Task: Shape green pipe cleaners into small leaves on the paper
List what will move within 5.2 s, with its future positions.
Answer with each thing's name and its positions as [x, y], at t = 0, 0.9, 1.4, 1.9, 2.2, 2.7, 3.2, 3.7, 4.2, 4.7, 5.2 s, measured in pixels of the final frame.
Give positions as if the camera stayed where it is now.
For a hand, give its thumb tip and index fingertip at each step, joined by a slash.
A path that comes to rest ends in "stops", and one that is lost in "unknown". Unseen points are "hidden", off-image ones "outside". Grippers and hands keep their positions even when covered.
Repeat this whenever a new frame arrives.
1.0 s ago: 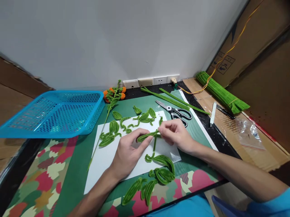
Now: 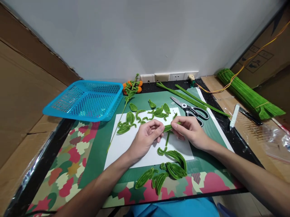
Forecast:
green pipe cleaner leaf: [167, 128] [167, 128] [169, 134] [169, 131] [169, 133] [170, 134] [169, 136] [163, 123] [157, 133] [163, 132] [156, 134]
left hand: [167, 127]/[165, 131] [172, 135]/[169, 133] [171, 133]/[169, 135] [169, 132]/[168, 129] [169, 131]/[167, 132] [171, 133]/[166, 132] [171, 134]/[167, 135] [164, 127]/[161, 128] [168, 132]/[168, 132] [167, 132]/[167, 133] [168, 135]/[168, 136]
right hand: [171, 126]/[173, 132] [167, 129]/[171, 132] [170, 131]/[174, 134] [170, 128]/[172, 131] [170, 130]/[172, 132] [170, 130]/[172, 132] [168, 133]/[171, 136] [171, 130]/[168, 127] [171, 135]/[165, 132] [169, 134]/[167, 130] [172, 136]/[168, 140]

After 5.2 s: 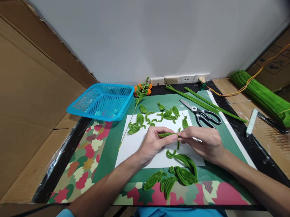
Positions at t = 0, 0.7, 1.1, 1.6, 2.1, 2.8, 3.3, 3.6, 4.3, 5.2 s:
green pipe cleaner leaf: [166, 135] [179, 126] [179, 129] [179, 131] [178, 130] [181, 125] [177, 134] [177, 134] [179, 135] [180, 124]
left hand: [179, 136]/[178, 137] [172, 127]/[171, 134] [177, 133]/[176, 133] [178, 135]/[177, 137] [178, 132]/[176, 133] [176, 128]/[174, 129] [174, 127]/[173, 131] [175, 128]/[174, 132] [176, 129]/[175, 133] [177, 129]/[175, 128]
right hand: [183, 137]/[178, 142] [185, 127]/[184, 123] [182, 123]/[181, 134] [182, 124]/[183, 138] [179, 126]/[180, 131] [185, 123]/[181, 116] [180, 133]/[173, 132] [180, 135]/[173, 134] [183, 133]/[178, 134] [179, 129]/[178, 127]

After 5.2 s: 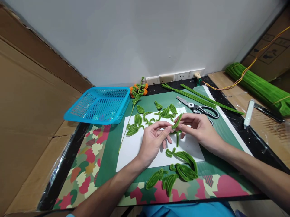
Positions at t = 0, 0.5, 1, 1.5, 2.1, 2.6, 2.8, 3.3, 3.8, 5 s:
green pipe cleaner leaf: [177, 122] [175, 131] [180, 129] [176, 122] [175, 128] [175, 128] [175, 128] [176, 128] [175, 127] [180, 130]
left hand: [174, 128]/[173, 127] [173, 129]/[172, 130] [174, 130]/[173, 125] [172, 127]/[171, 129] [174, 130]/[173, 131] [176, 130]/[175, 133] [177, 131]/[175, 134] [176, 131]/[175, 133] [174, 130]/[172, 131] [179, 136]/[177, 136]
right hand: [175, 128]/[175, 126] [182, 130]/[177, 132] [180, 133]/[179, 130] [181, 126]/[181, 121] [181, 130]/[178, 132] [182, 130]/[176, 134] [181, 130]/[176, 133] [180, 130]/[177, 133] [180, 128]/[177, 129] [179, 134]/[180, 131]

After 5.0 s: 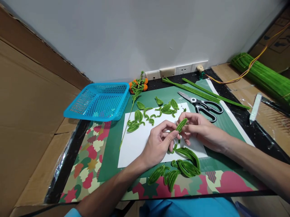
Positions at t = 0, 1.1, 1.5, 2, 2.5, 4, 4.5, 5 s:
green pipe cleaner leaf: [181, 125] [180, 124] [181, 126] [181, 127] [172, 116] [174, 121] [178, 124] [178, 125]
left hand: [180, 132]/[177, 132] [179, 130]/[176, 130] [174, 130]/[175, 131] [173, 131]/[176, 132] [169, 121]/[167, 122] [177, 127]/[174, 128] [175, 129]/[176, 131] [178, 129]/[176, 131]
right hand: [180, 130]/[181, 127] [178, 131]/[179, 131] [180, 133]/[180, 131] [180, 133]/[180, 131] [176, 125]/[177, 120] [174, 128]/[177, 124] [177, 127]/[175, 129] [180, 127]/[176, 127]

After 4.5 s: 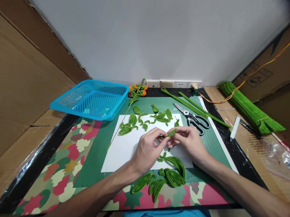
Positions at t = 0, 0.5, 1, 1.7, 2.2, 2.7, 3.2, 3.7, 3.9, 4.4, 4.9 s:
green pipe cleaner leaf: [172, 133] [171, 134] [170, 130] [169, 134] [172, 135] [173, 135] [171, 137] [169, 138] [167, 133] [165, 133] [166, 136]
left hand: [169, 138]/[169, 140] [171, 138]/[169, 139] [168, 133]/[166, 134] [167, 131]/[165, 135] [170, 132]/[168, 139] [168, 129]/[166, 139] [166, 132]/[165, 144] [166, 131]/[166, 141] [159, 128]/[163, 127] [165, 137]/[167, 137] [167, 138]/[164, 153]
right hand: [170, 136]/[168, 138] [173, 136]/[169, 136] [178, 124]/[175, 122] [175, 131]/[169, 132] [177, 134]/[175, 140] [178, 128]/[173, 145] [177, 139]/[172, 147] [173, 144]/[171, 151] [171, 139]/[171, 147] [172, 137]/[170, 125] [168, 140]/[166, 137]

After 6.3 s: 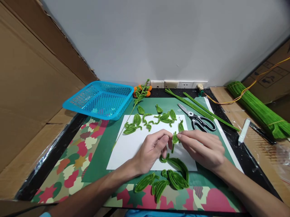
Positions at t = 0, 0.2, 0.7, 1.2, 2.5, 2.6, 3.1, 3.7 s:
left hand: [169, 136]/[174, 142] [175, 139]/[174, 147] [181, 149]/[177, 153] [178, 147]/[173, 154] [173, 139]/[171, 148] [173, 139]/[170, 148] [171, 136]/[169, 137] [173, 142]/[167, 155]
right hand: [184, 140]/[179, 139] [182, 140]/[177, 139] [180, 136]/[178, 135] [181, 135]/[179, 136] [177, 137]/[174, 139] [177, 137]/[174, 138] [178, 133]/[175, 135] [176, 137]/[180, 145]

